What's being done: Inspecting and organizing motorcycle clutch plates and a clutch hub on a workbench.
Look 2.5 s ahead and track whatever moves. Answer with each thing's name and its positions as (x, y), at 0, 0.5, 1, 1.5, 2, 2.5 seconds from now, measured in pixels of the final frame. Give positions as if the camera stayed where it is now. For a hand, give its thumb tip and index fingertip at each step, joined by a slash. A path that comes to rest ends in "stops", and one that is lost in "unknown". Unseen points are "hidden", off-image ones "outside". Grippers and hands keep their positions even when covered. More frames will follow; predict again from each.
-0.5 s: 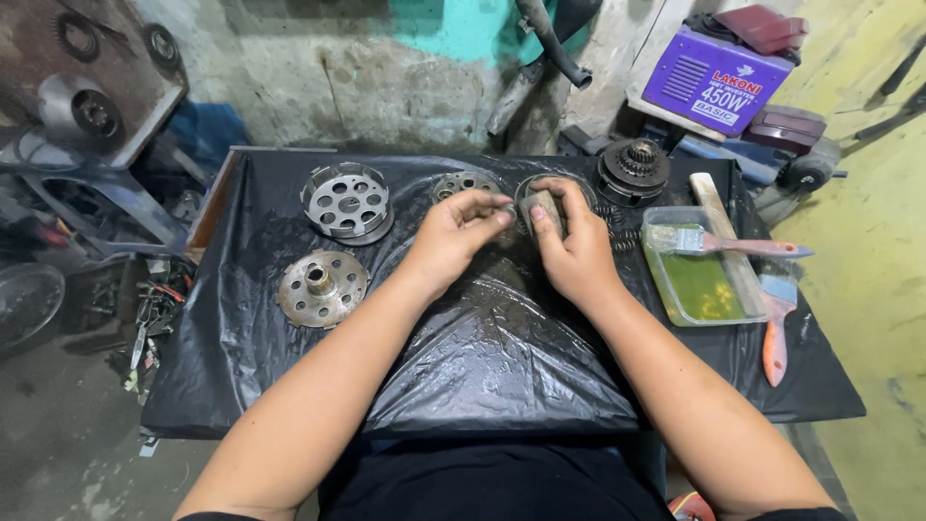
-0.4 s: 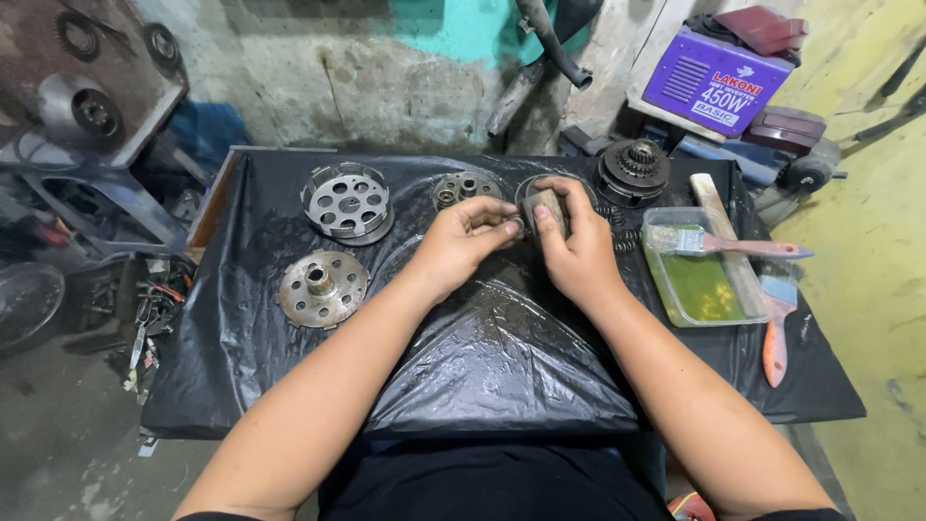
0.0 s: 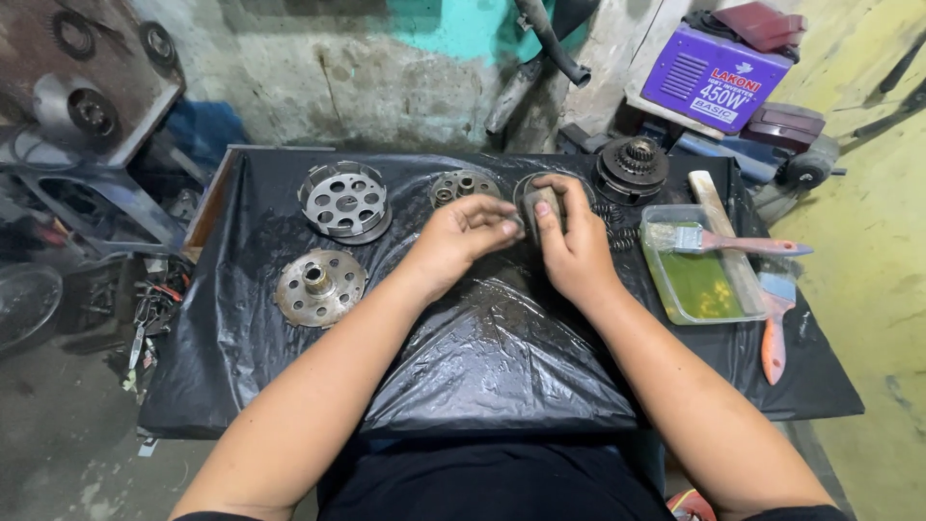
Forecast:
small metal washer: (517, 227) (509, 212) (518, 224) (515, 220) (513, 215) (504, 207)
left hand: (516, 228)/(516, 206) (510, 218)/(504, 192) (520, 228)/(517, 203) (518, 226)/(516, 200) (516, 223)/(513, 196) (506, 210)/(504, 186)

